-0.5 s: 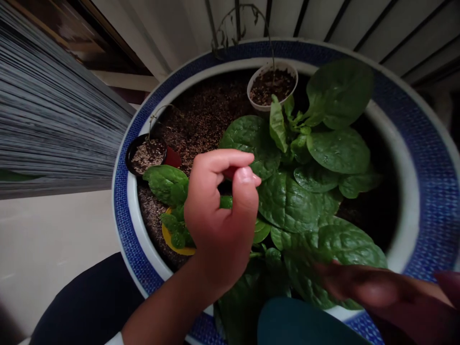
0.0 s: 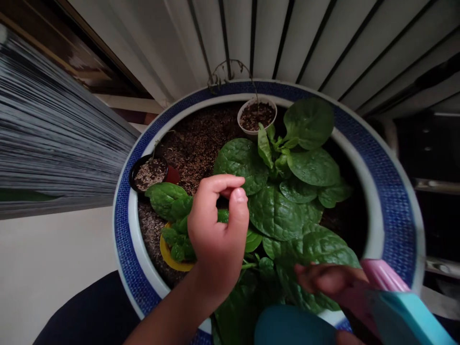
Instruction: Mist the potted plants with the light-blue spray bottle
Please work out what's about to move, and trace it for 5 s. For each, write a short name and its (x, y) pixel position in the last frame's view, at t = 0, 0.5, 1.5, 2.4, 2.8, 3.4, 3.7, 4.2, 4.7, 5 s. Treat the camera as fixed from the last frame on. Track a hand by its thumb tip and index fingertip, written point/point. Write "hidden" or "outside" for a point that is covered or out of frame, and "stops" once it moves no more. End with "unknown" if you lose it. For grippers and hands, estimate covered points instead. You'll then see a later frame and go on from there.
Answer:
light-blue spray bottle: hidden outside outside (322, 327) (314, 304) (321, 297) (328, 304) (311, 338) outside outside
left hand: (238, 189)/(244, 181) (308, 233)/(319, 222) unknown

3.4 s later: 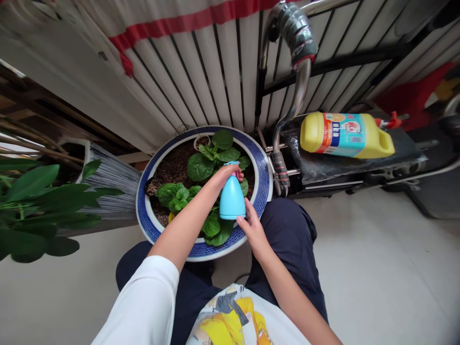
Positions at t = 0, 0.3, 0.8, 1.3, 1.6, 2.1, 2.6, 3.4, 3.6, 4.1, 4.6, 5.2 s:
light-blue spray bottle: (232, 195) (232, 194) (226, 202) (228, 215) (232, 227) (217, 262) (190, 276) (178, 268) (177, 265) (178, 264) (190, 279) (199, 284)
left hand: (241, 168)/(239, 163) (238, 166)/(237, 161) (222, 171)/(220, 163) (224, 182)/(221, 172) (230, 191)/(228, 181) (222, 226)/(221, 214) (198, 313)/(198, 263) (191, 292)/(180, 264) (187, 287)/(177, 263) (188, 287)/(180, 262) (198, 308)/(196, 268) (208, 312)/(203, 271)
right hand: (238, 215)/(246, 197) (240, 216)/(247, 197) (239, 219)/(240, 200) (241, 226)/(239, 210) (241, 225)/(241, 221) (212, 273)/(218, 236) (176, 263)/(189, 229) (156, 242)/(161, 235) (157, 238)/(162, 233) (159, 237)/(164, 231) (167, 246)/(173, 246) (168, 258)/(177, 259)

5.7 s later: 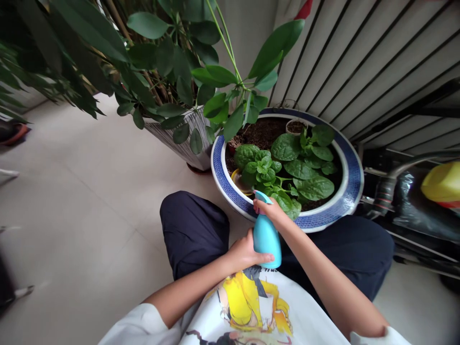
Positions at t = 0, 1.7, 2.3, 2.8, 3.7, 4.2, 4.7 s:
light-blue spray bottle: (266, 236) (292, 237) (284, 213) (284, 213) (300, 223) (323, 235) (309, 236)
left hand: (275, 260)/(260, 233) (300, 223)/(286, 203) (289, 186)/(286, 190) (291, 187)/(287, 189) (313, 196)/(310, 198) (344, 211)/(343, 216) (325, 212)/(324, 217)
right hand: (254, 201)/(255, 208) (282, 254)/(299, 230) (280, 230)/(293, 209) (278, 228)/(293, 208) (290, 237)/(310, 218) (310, 247)/(336, 234) (306, 244)/(323, 233)

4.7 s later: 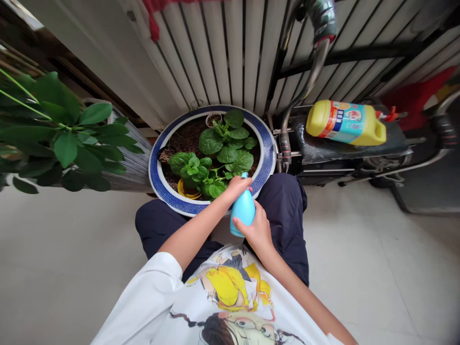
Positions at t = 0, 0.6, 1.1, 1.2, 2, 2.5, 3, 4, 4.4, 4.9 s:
light-blue spray bottle: (243, 208) (241, 203) (254, 205) (260, 204) (269, 209) (256, 202) (255, 211) (248, 208) (253, 205) (267, 185)
left hand: (250, 183)/(251, 187) (252, 178)/(251, 185) (257, 198)/(254, 182) (254, 222)/(252, 192) (247, 180)/(254, 174) (228, 166)/(232, 159) (225, 163)/(228, 157) stops
right hand: (237, 217)/(251, 200) (234, 210)/(250, 196) (250, 218)/(263, 197) (254, 220)/(267, 199) (281, 181)/(283, 163) (262, 174)/(258, 167) (259, 183)/(258, 182) (253, 185)/(252, 182) (260, 174)/(260, 178) (264, 150)/(267, 145)

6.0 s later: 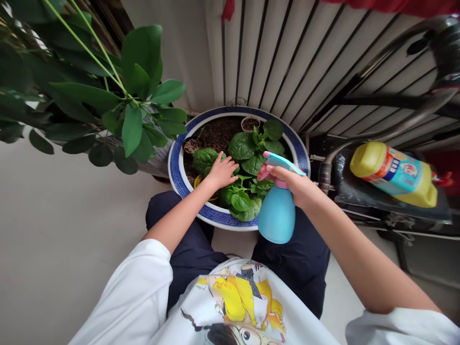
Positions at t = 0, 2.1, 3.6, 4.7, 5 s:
light-blue spray bottle: (277, 208) hidden hidden (222, 177) (221, 171)
left hand: (237, 177)/(241, 168) (233, 196)/(234, 183) (239, 196)/(247, 186) (225, 185)/(224, 175) (221, 178)/(222, 171)

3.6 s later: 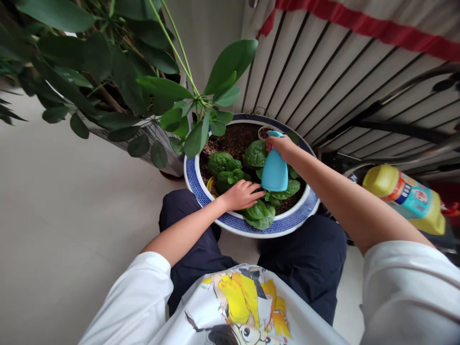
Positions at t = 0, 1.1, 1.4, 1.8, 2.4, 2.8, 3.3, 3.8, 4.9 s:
light-blue spray bottle: hidden (244, 181) (242, 176) (246, 170) (238, 193) (248, 195) (247, 226) (243, 245) (245, 225)
left hand: (255, 202)/(264, 193) (247, 189)/(244, 180) (243, 182)/(241, 175) (244, 180)/(245, 172) unknown

